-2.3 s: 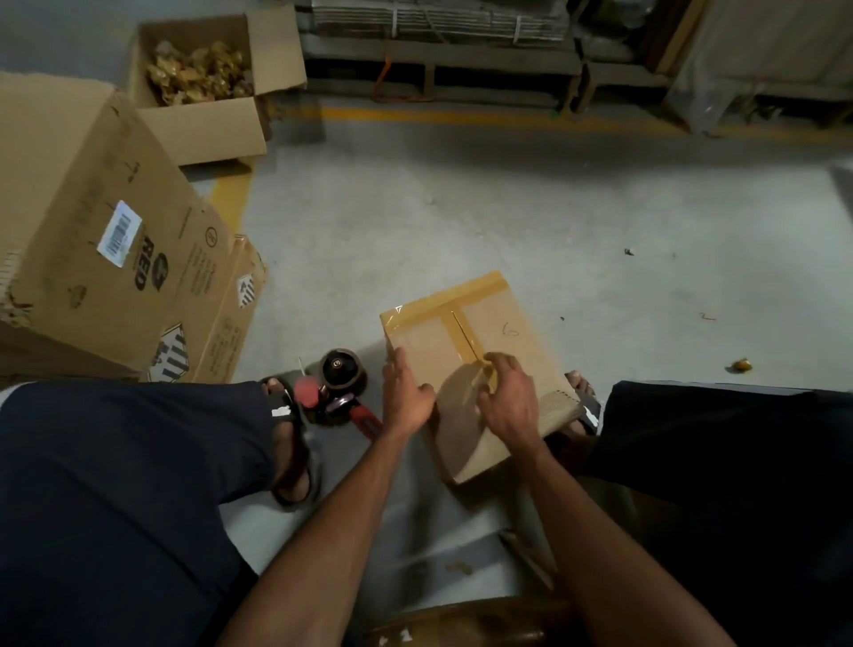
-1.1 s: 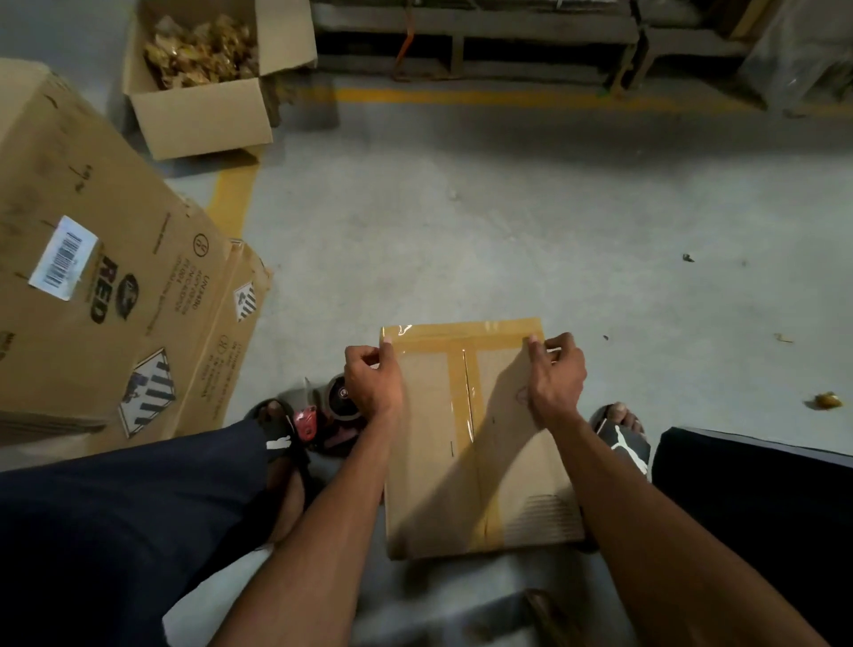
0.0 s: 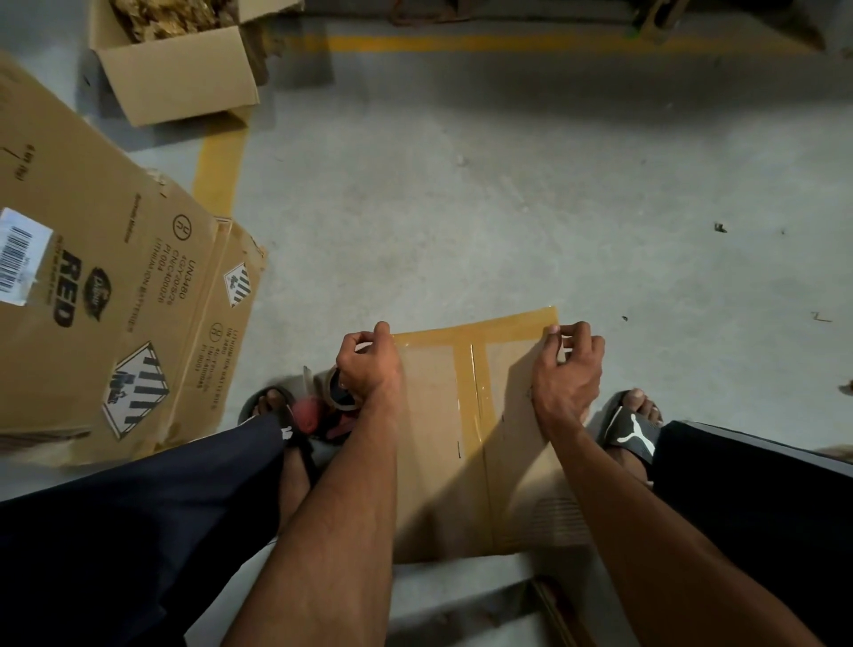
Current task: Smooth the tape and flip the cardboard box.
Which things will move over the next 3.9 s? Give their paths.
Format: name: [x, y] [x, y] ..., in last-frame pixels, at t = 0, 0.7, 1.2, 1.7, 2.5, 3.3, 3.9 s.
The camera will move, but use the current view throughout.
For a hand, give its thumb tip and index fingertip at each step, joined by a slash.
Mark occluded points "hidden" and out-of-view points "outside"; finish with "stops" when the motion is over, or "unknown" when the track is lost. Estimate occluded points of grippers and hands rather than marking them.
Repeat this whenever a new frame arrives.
left hand: [381, 324]/[380, 335] [411, 319]/[398, 335] [457, 336]/[455, 331] [454, 329]/[451, 335] [458, 323]/[444, 338] [452, 316]/[443, 332] [422, 354]/[406, 317]
right hand: [558, 327]/[559, 338] [488, 352]/[495, 333] [474, 357]/[476, 325] [479, 334]/[491, 336] [526, 299]/[525, 319] [525, 295]/[516, 327] [530, 355]/[536, 312]

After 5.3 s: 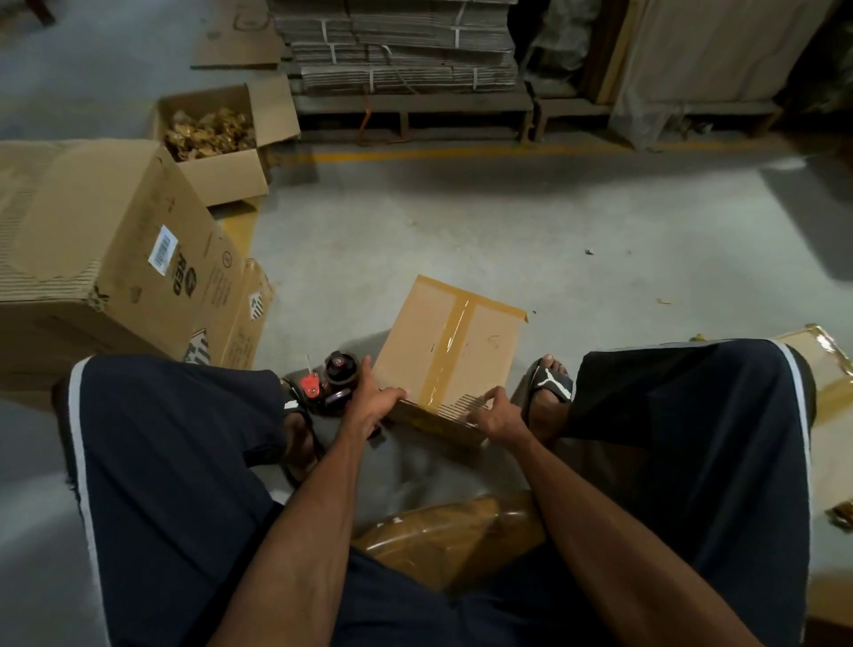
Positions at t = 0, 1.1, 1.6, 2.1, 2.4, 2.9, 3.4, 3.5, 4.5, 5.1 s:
small taped cardboard box: [446, 355] [439, 326] [443, 336] [439, 352] stops
red tape dispenser with brown tape roll: [331, 383] [331, 383] [331, 383] [331, 383] [331, 383] [331, 383] [331, 383] [331, 383] [332, 383] [327, 250]
left hand: [412, 398]/[366, 361] [424, 401]/[428, 367] [396, 404]/[384, 358] [451, 425]/[425, 371] [428, 431]/[423, 376] [394, 413]/[403, 365] [406, 414]/[401, 372] [408, 400]/[398, 371] [364, 394]/[356, 404] [363, 281]/[356, 285]
right hand: [462, 414]/[483, 403] [449, 415]/[455, 391] [463, 406]/[480, 376] [459, 412]/[456, 418] [458, 407]/[460, 406] [466, 412]/[471, 378] [457, 409]/[467, 376] [451, 411]/[456, 376] [398, 421]/[390, 366] [403, 323]/[406, 301]

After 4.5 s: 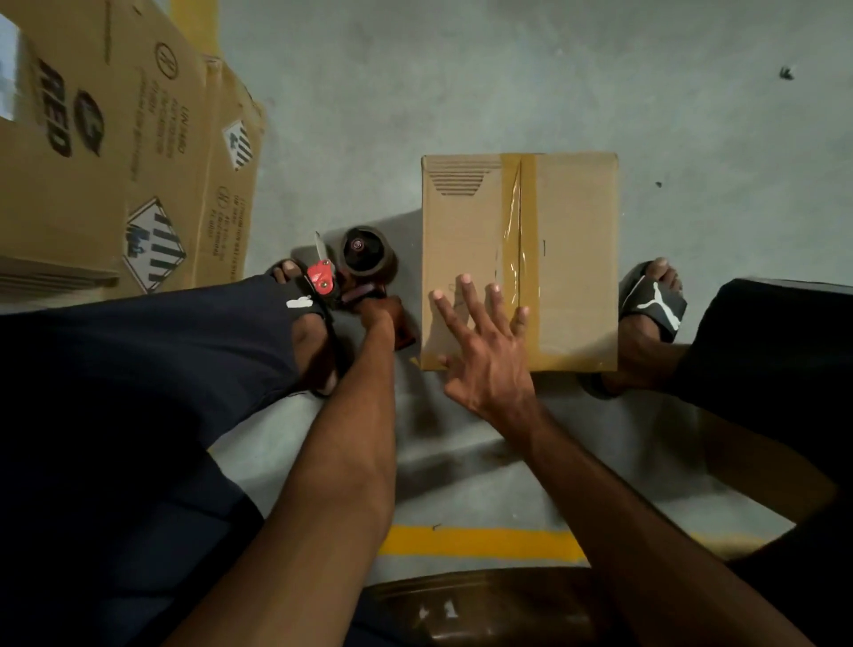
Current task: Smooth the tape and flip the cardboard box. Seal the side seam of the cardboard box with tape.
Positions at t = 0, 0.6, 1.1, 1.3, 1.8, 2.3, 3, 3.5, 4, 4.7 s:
red tape dispenser with brown tape roll: [355, 273] [322, 81] outside outside outside outside outside outside outside outside
left hand: [396, 297]/[386, 304] [407, 172]/[393, 188] outside outside outside outside outside/[517, 1] [587, 4]/[528, 13] [595, 64]/[545, 67] [549, 58]/[533, 88]
right hand: [445, 369]/[440, 291] [479, 260]/[486, 204] outside outside outside outside outside/[654, 4] outside/[748, 19] [677, 10]/[624, 96] [711, 17]/[707, 46]

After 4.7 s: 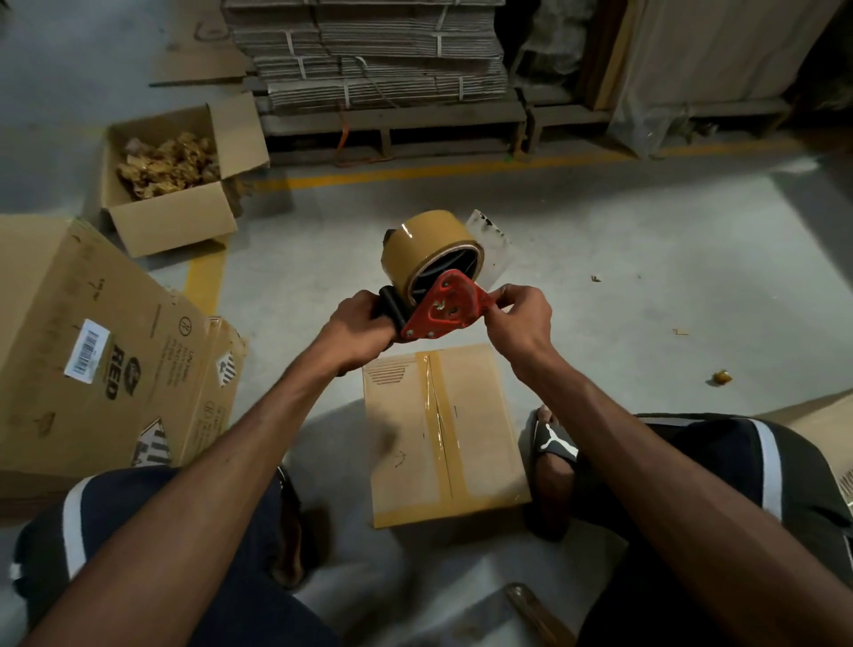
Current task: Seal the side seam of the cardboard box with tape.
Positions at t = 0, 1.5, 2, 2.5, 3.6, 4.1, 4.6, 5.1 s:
small taped cardboard box: [443, 432] [443, 432] [443, 432] [441, 430] [437, 419] [440, 409] [450, 404] [455, 407]
red tape dispenser with brown tape roll: [431, 284] [433, 330] [432, 330] [430, 331] [364, 356] [360, 356] [360, 362] [360, 381]
left hand: [399, 327]/[394, 340] [401, 347]/[388, 335] [397, 348]/[386, 335] [398, 350]/[389, 340] [349, 389]/[341, 394] [355, 400]/[352, 403] [358, 407]/[355, 416] [356, 427]/[352, 435]
right hand: [478, 296]/[479, 308] [497, 338]/[497, 352] [497, 333]/[497, 347] [492, 341]/[493, 349] [404, 345]/[413, 333] [388, 347]/[395, 327] stops

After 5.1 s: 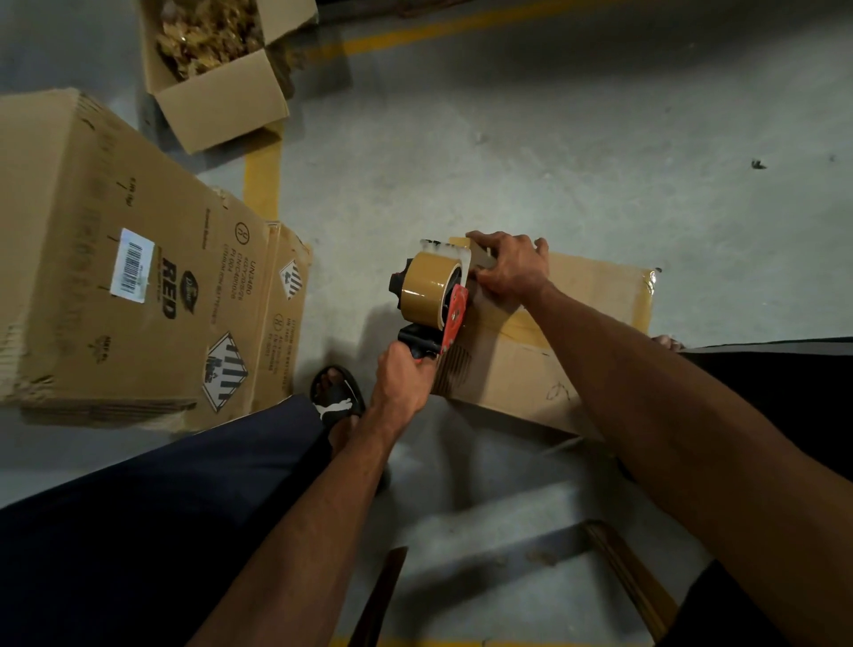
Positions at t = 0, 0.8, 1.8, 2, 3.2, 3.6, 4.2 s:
red tape dispenser with brown tape roll: [433, 304] [421, 352] [418, 351] [413, 361] [406, 423] [419, 420] [423, 434]
left hand: [428, 358]/[424, 367] [409, 407]/[400, 411] [409, 408]/[402, 407] [404, 422]/[401, 424] [402, 488]/[397, 496] [397, 480]/[389, 476] [392, 474]/[385, 462]
right hand: [471, 267]/[472, 234] [460, 271]/[477, 234] [449, 418]/[459, 325] [464, 417]/[458, 324] [458, 416]/[452, 326] [453, 422]/[442, 384] [419, 490]/[461, 414]

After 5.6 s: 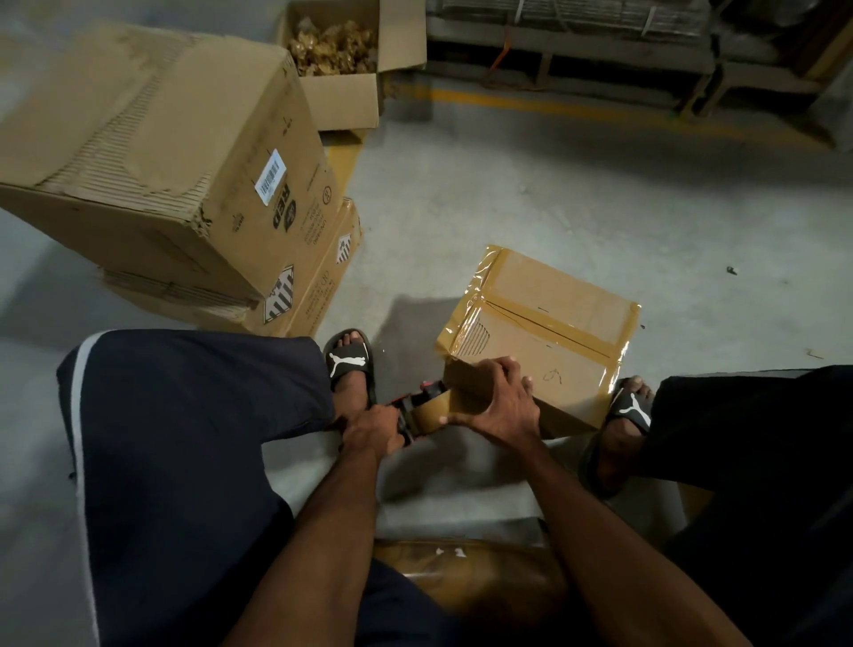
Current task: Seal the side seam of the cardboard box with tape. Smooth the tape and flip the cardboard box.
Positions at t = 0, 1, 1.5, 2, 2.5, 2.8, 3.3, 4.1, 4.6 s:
small taped cardboard box: [541, 336] [541, 336] [538, 330] [542, 337] [546, 346] [547, 345] [539, 348] [544, 365] [544, 360]
red tape dispenser with brown tape roll: [424, 412] [407, 329] [408, 338] stops
left hand: [410, 405]/[392, 390] [438, 374]/[433, 360] [497, 373]/[490, 383] [521, 391]/[494, 369] [493, 402]/[487, 343] [496, 387]/[489, 340] [486, 272]/[477, 266] [487, 258]/[489, 275] [485, 257]/[484, 271]
right hand: [440, 414]/[480, 368] [492, 377]/[490, 352] [511, 390]/[510, 362] [525, 406]/[535, 382] [547, 403]/[556, 379] [559, 385]/[585, 358] [599, 287]/[613, 294] [606, 298]/[618, 305] [560, 299]/[568, 291]

